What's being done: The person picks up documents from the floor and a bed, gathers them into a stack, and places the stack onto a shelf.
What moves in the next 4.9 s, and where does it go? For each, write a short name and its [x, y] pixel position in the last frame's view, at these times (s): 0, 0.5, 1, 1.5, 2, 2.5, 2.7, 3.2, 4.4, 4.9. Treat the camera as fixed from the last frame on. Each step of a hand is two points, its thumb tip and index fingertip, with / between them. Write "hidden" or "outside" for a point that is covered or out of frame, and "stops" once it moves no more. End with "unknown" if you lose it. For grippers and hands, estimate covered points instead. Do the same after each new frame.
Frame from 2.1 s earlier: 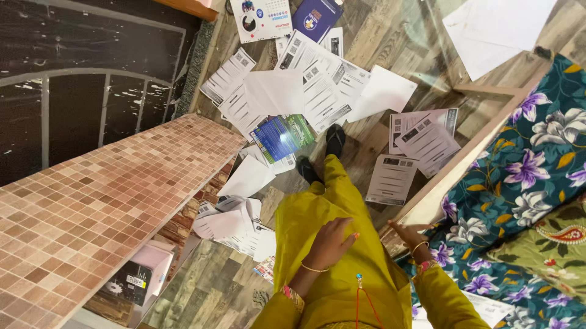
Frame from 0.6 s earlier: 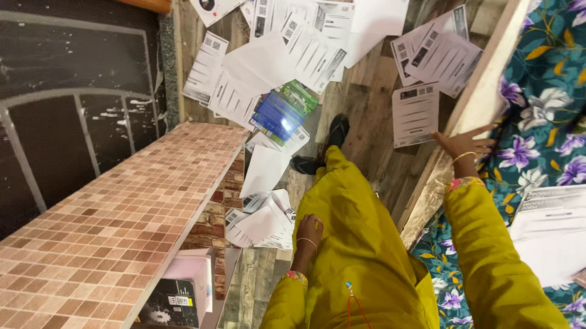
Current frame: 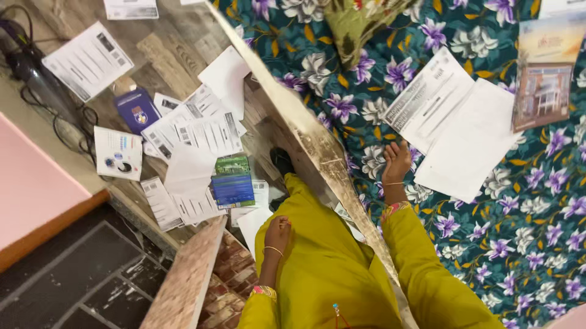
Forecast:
stack of printed evaluation forms: [428, 99] [391, 128] [439, 142] [493, 161] [445, 145] [456, 122] [486, 161] [505, 176] [494, 184] [487, 154]
left hand: [288, 223]/[285, 219] [331, 175]/[324, 155] [403, 133]/[399, 117] [575, 25]/outside [411, 89]/[392, 99] [443, 80]/[429, 91] [470, 114]/[461, 118] [468, 117]/[460, 124] [479, 123]/[467, 127] [489, 104]/[476, 115]
right hand: [402, 140]/[398, 139] [394, 166]/[395, 151] [501, 212]/[565, 198] [501, 144]/[508, 132] [469, 198]/[464, 193] [521, 268]/[540, 256] [518, 224]/[512, 208] [543, 252]/[530, 240] [539, 234]/[503, 222] [514, 225]/[502, 217]

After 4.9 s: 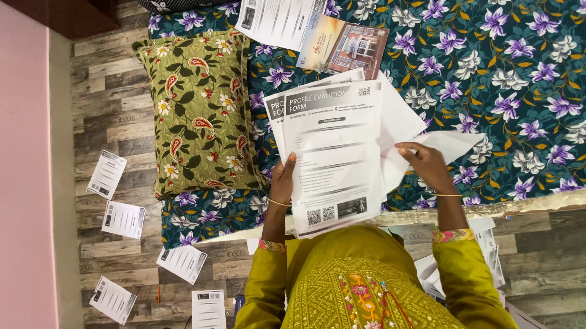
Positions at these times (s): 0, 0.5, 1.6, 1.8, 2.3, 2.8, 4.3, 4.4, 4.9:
stack of printed evaluation forms: [331, 157] [345, 152] [361, 178] [357, 184] [327, 161] [304, 138] [298, 133] stops
sheaf of white printed forms: [396, 111] [396, 111] [396, 111] [396, 111] [396, 111] [354, 34] outside hidden hidden
left hand: [292, 157]/[303, 156] [279, 164]/[290, 163] [318, 171]/[299, 169] [317, 175]/[324, 169] [309, 175]/[302, 170] [292, 164]/[287, 160] [358, 148]/[358, 138] [340, 145]/[340, 140] [341, 170]/[340, 164]
right hand: [401, 152]/[400, 150] [412, 144]/[409, 150] [372, 160]/[372, 153] [351, 161]/[350, 147] [351, 155]/[361, 162] [360, 153]/[367, 126] [404, 113]/[403, 85] [433, 98]/[460, 62] [349, 170]/[347, 143]

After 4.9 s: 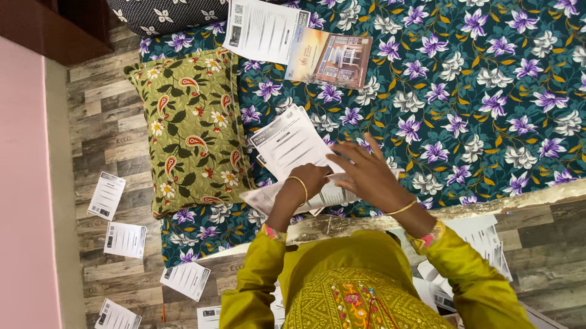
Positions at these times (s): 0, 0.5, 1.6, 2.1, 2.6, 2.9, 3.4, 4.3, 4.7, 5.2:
sheaf of white printed forms: [325, 190] [322, 167] [317, 172] [322, 179] [326, 180] [326, 180] [323, 177] [326, 177] [330, 168] [301, 175]
left hand: [331, 177]/[329, 171] [268, 187]/[247, 174] [278, 190]/[284, 182] [287, 193]/[291, 185] [278, 188]/[286, 181] [277, 189]/[283, 181] [277, 188]/[285, 181] [277, 189]/[285, 183] [274, 192]/[282, 184] [268, 195]/[273, 188]
right hand: [336, 178]/[331, 152] [376, 156]/[375, 150] [397, 168]/[388, 149] [361, 167]/[360, 165] [368, 169]/[362, 169] [373, 166]/[367, 168] [373, 162]/[371, 163] [377, 159]/[373, 153] [407, 142]/[413, 123] [406, 135]/[413, 104]

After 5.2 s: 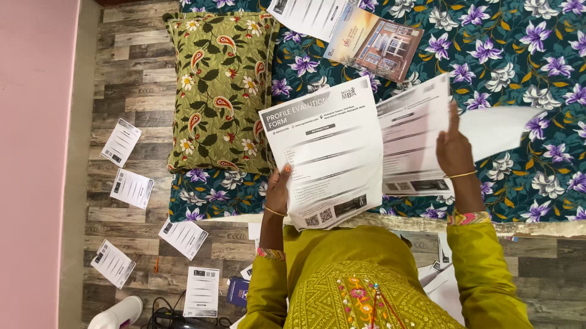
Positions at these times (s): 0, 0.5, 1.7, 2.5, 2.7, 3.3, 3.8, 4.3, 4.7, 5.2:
stack of printed evaluation forms: [292, 115] [292, 115] [292, 115] [292, 115] [292, 115] [292, 115] [292, 115] [292, 115] [248, 73] [258, 64]
sheaf of white printed forms: [328, 154] [345, 180] [311, 115] [378, 142] [336, 159] [354, 146] [350, 154] [319, 155] [316, 149] [298, 149]
left hand: [286, 169]/[292, 163] [312, 180]/[311, 177] [296, 139]/[268, 129] [362, 151]/[367, 124] [318, 167]/[314, 161] [346, 155]/[354, 145] [327, 167]/[334, 161] [303, 164]/[306, 163] [300, 159]/[298, 156] [294, 151]/[282, 151]
right hand: [441, 135]/[456, 104] [371, 162]/[377, 135] [349, 121]/[363, 91] [381, 142]/[370, 144] [364, 152]/[356, 152] [366, 150]/[363, 152] [358, 147]/[358, 147] [336, 164]/[342, 159] [305, 203]/[301, 192] [368, 160]/[372, 156]

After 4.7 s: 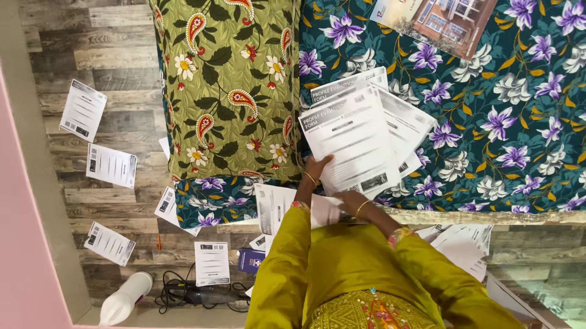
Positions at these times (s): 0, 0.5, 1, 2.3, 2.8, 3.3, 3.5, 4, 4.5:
stack of printed evaluation forms: [353, 133] [395, 118] [453, 65] outside hidden outside outside outside outside
sheaf of white printed forms: [352, 144] [327, 142] hidden hidden hidden hidden hidden hidden hidden
left hand: [333, 157]/[327, 151] [324, 147]/[307, 143] [326, 136]/[306, 131] [342, 145]/[327, 127] [348, 156]/[336, 132] [347, 152]/[331, 128] [362, 148]/[357, 127] [341, 139]/[333, 128] [336, 163]/[336, 159]
right hand: [339, 207]/[333, 193] [423, 167]/[422, 157] [392, 139]/[420, 126] [442, 149]/[460, 117] [444, 156]/[467, 124] [427, 151]/[443, 128] [410, 141]/[411, 129] [419, 134]/[421, 121] [404, 161]/[407, 157]

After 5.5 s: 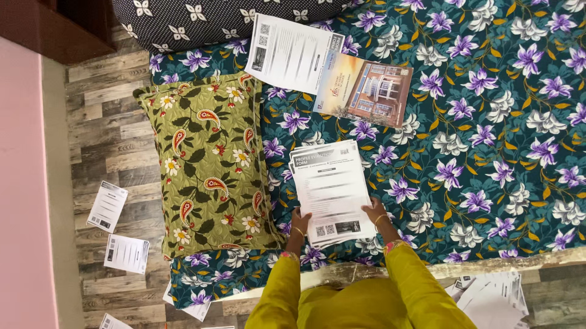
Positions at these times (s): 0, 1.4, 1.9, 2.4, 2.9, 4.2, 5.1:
stack of printed evaluation forms: [331, 194] [328, 186] [332, 189] [322, 198] [326, 194] [329, 189] [368, 234]
printed form sheet with QR codes: [292, 55] [292, 55] [282, 52] [341, 189] [327, 194] hidden hidden
brochure with building picture: [363, 90] [363, 90] [363, 90] [363, 90] [362, 84] [326, 192] hidden
left hand: [314, 207]/[300, 198] [303, 181]/[303, 180] [302, 183]/[305, 185] [298, 189]/[305, 188] [306, 194]/[303, 192] [306, 197]/[302, 199] [334, 253]/[357, 244]
right hand: [356, 201]/[366, 190] [332, 120]/[330, 109] [301, 86]/[295, 80] [357, 170]/[347, 169] [371, 134]/[364, 120] [314, 228]/[310, 206] [394, 208]/[388, 172]

